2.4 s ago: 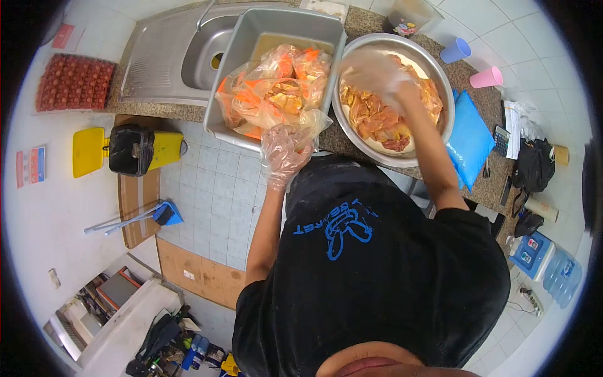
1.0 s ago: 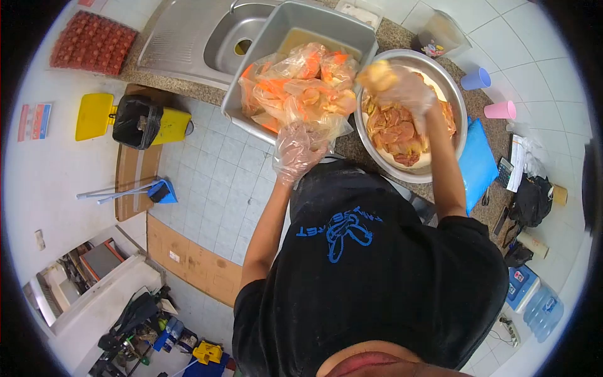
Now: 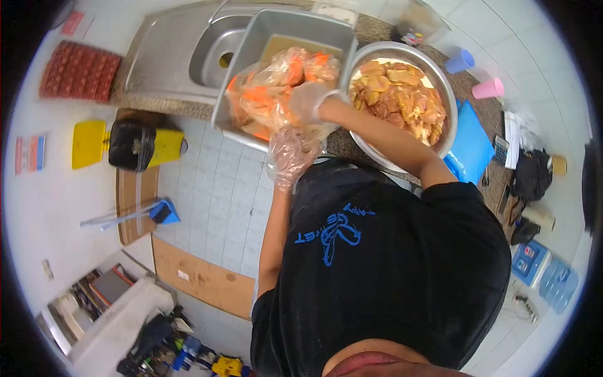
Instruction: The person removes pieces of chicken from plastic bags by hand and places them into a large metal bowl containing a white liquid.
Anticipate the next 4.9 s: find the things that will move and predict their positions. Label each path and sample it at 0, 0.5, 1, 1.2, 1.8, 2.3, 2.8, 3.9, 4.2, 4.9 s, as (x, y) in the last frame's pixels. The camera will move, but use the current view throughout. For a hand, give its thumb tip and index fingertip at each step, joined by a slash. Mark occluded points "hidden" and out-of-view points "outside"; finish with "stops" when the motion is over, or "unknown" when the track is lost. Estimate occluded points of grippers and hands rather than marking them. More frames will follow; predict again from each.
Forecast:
clear plastic bag with orange print: (287, 111) (290, 107) (293, 103) (294, 98) (293, 103) (294, 118) (301, 135) stops
clear plastic bag with orange print: (287, 64) (287, 64) (287, 64) (287, 64) (294, 61) (274, 42) (285, 73) (275, 83) (285, 80) (283, 80)
handful of raw chicken: hidden (280, 105) (320, 83) (384, 82) hidden hidden hidden hidden hidden hidden
left hand: (318, 146)/(308, 135) (320, 147)/(310, 133) (319, 146)/(310, 132) (324, 140)/(310, 118) (321, 128)/(305, 128) (299, 103)/(294, 102) (278, 92)/(271, 95) (277, 76)/(270, 67) (277, 57)/(264, 51) (248, 53)/(232, 45)
right hand: (306, 117)/(301, 105) (287, 118)/(282, 107) (322, 96)/(314, 79) (389, 96)/(384, 79) (289, 65)/(280, 55) (289, 23)/(290, 32) (287, 33)/(286, 44) (297, 78)/(295, 70) (297, 66)/(293, 60) (297, 78)/(296, 70)

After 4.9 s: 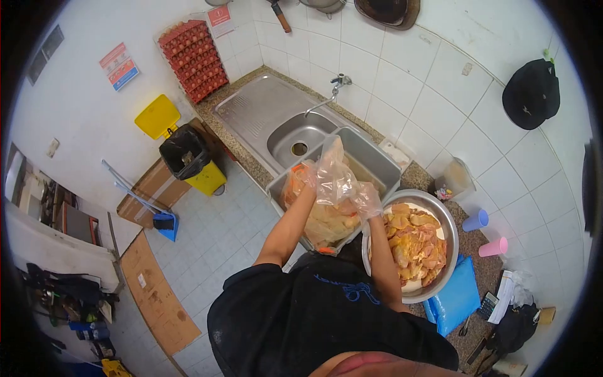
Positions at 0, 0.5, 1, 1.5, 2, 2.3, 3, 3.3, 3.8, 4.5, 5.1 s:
clear plastic bag with orange print: (334, 188) (331, 179) (328, 203) (322, 208) (320, 207) (329, 206) (329, 209) (333, 208) (326, 202) (323, 208) (334, 211)
handful of raw chicken: hidden hidden hidden hidden (326, 203) (335, 203) (396, 196) (409, 236) (399, 228) hidden hidden
left hand: (324, 155)/(316, 142) (330, 125)/(339, 136) (326, 201)/(325, 200) (326, 230)/(322, 225) (326, 227)/(324, 222) (328, 227)/(323, 223) (328, 226)/(322, 223) (328, 227)/(322, 224) (329, 227)/(323, 224) (330, 226)/(326, 221) (329, 227)/(322, 225)
right hand: (346, 192)/(348, 186) (331, 182)/(336, 173) (337, 208)/(341, 213) (320, 212)/(325, 204) (327, 215)/(327, 210) (331, 213)/(329, 207) (411, 194)/(404, 188) (410, 236)/(418, 226) (325, 207)/(324, 202) (323, 213)/(325, 200) (342, 218)/(336, 206)

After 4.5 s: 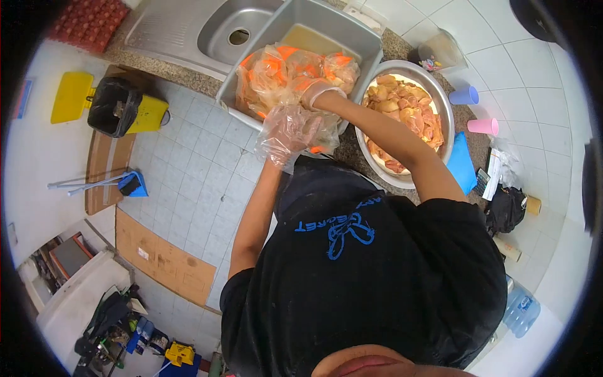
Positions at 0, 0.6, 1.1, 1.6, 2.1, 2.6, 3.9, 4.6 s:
clear plastic bag with orange print: (300, 99) (320, 102) (321, 97) (317, 52) (319, 52) (315, 46) (303, 21) (303, 21)
clear plastic bag with orange print: (340, 71) (340, 71) (340, 71) (340, 71) (340, 71) (340, 71) (330, 64) (308, 84)
handful of raw chicken: (300, 92) (322, 94) (403, 94) (415, 106) hidden hidden hidden hidden
left hand: (316, 120)/(309, 115) (317, 123)/(307, 123) (323, 130)/(306, 124) (324, 51)/(303, 34) (331, 61)/(320, 40) (323, 126)/(310, 102) (321, 129)/(312, 107) (298, 66)/(290, 55)
right hand: (298, 104)/(294, 87) (329, 107)/(316, 93) (423, 110)/(425, 90) (428, 114)/(429, 104) (325, 79)/(326, 76) (336, 43)/(339, 45) (338, 57)/(337, 52) (310, 79)/(305, 62)

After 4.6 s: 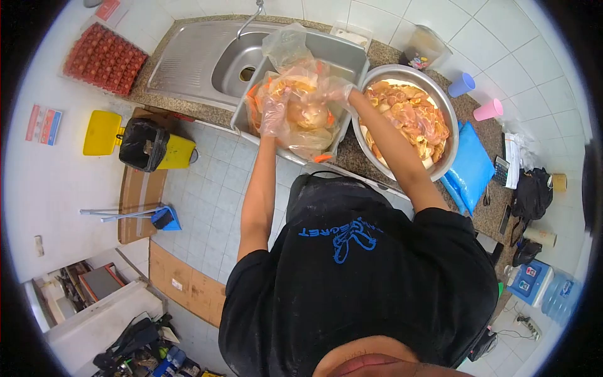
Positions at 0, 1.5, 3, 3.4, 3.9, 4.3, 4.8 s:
clear plastic bag with orange print: (303, 102) (306, 87) (305, 79) (307, 80) (311, 96) stops
left hand: (292, 88)/(285, 80) (271, 68)/(278, 66) (285, 71)/(283, 68) (269, 100)/(270, 106) (297, 80)/(299, 76) (291, 78)/(293, 67) (304, 59)/(296, 72)
right hand: (302, 97)/(299, 83) (306, 80)/(301, 84) (304, 96)/(311, 97) (317, 73)/(320, 70) (307, 81)/(309, 78) (313, 90)/(318, 85) (308, 98)/(308, 88)

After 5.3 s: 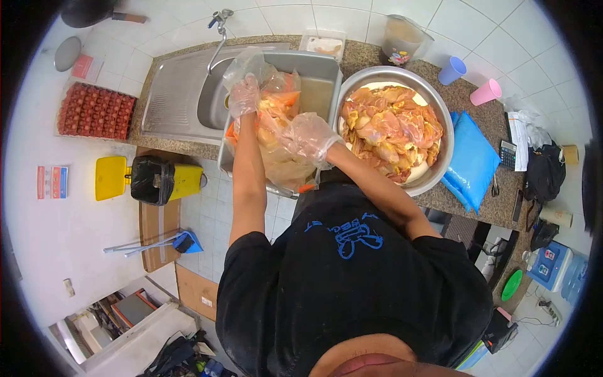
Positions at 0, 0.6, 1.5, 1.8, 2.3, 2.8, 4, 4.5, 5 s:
clear plastic bag with orange print: (275, 117) (281, 131) (283, 136) (282, 134) (284, 129) (286, 132) (281, 136) (283, 136) (293, 136)
handful of raw chicken: hidden hidden (269, 127) (279, 126) (383, 109) (376, 113) hidden hidden hidden
handful of raw chicken: hidden hidden hidden hidden (279, 117) (279, 117) (326, 105) (361, 130) hidden
left hand: (258, 75)/(250, 85) (272, 124)/(258, 123) (280, 153)/(271, 140) (278, 158)/(268, 152) (276, 155)/(269, 154) (275, 155)/(270, 156) stops
right hand: (284, 140)/(295, 138) (292, 150)/(294, 145) (273, 133)/(275, 129) (275, 127)/(276, 123) (380, 107)/(384, 104) (287, 120)/(284, 116) (339, 120)/(326, 99) (314, 104)/(312, 101) (290, 130)/(290, 126)

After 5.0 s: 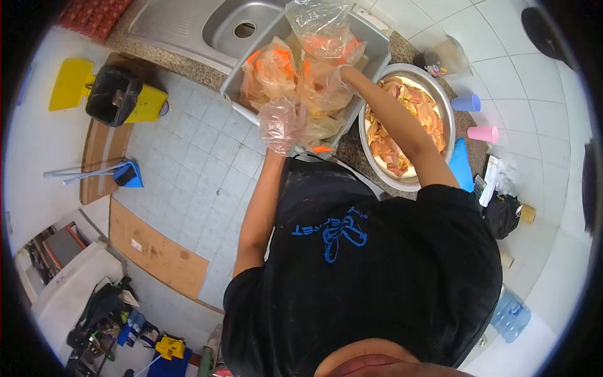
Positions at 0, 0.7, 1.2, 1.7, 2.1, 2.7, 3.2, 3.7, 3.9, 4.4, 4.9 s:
clear plastic bag with orange print: (320, 90) (319, 92) (318, 88) (322, 83) (326, 87) (329, 87) (311, 89) (327, 88) (330, 87) (337, 82) (320, 88)
handful of raw chicken: hidden hidden (316, 85) (316, 79) (406, 77) (425, 106) hidden hidden hidden hidden hidden
handful of raw chicken: hidden hidden hidden hidden hidden hidden hidden (390, 71) (424, 105) (425, 115) (425, 115)
left hand: (303, 103)/(293, 106) (301, 103)/(294, 107) (303, 104)/(294, 108) (302, 103)/(292, 109) (305, 103)/(295, 108) (307, 102)/(297, 107) (307, 102)/(294, 106) (306, 103)/(294, 108) (306, 102)/(296, 105) (296, 102)/(293, 106) (263, 100)/(278, 99)
right hand: (313, 83)/(312, 79) (324, 96)/(322, 89) (324, 83)/(325, 80) (328, 87)/(330, 79) (401, 75)/(398, 72) (369, 67)/(362, 60) (304, 86)/(299, 76) (384, 73)/(387, 57) (427, 105)/(432, 95) (324, 107)/(317, 93) (308, 136)/(294, 107)

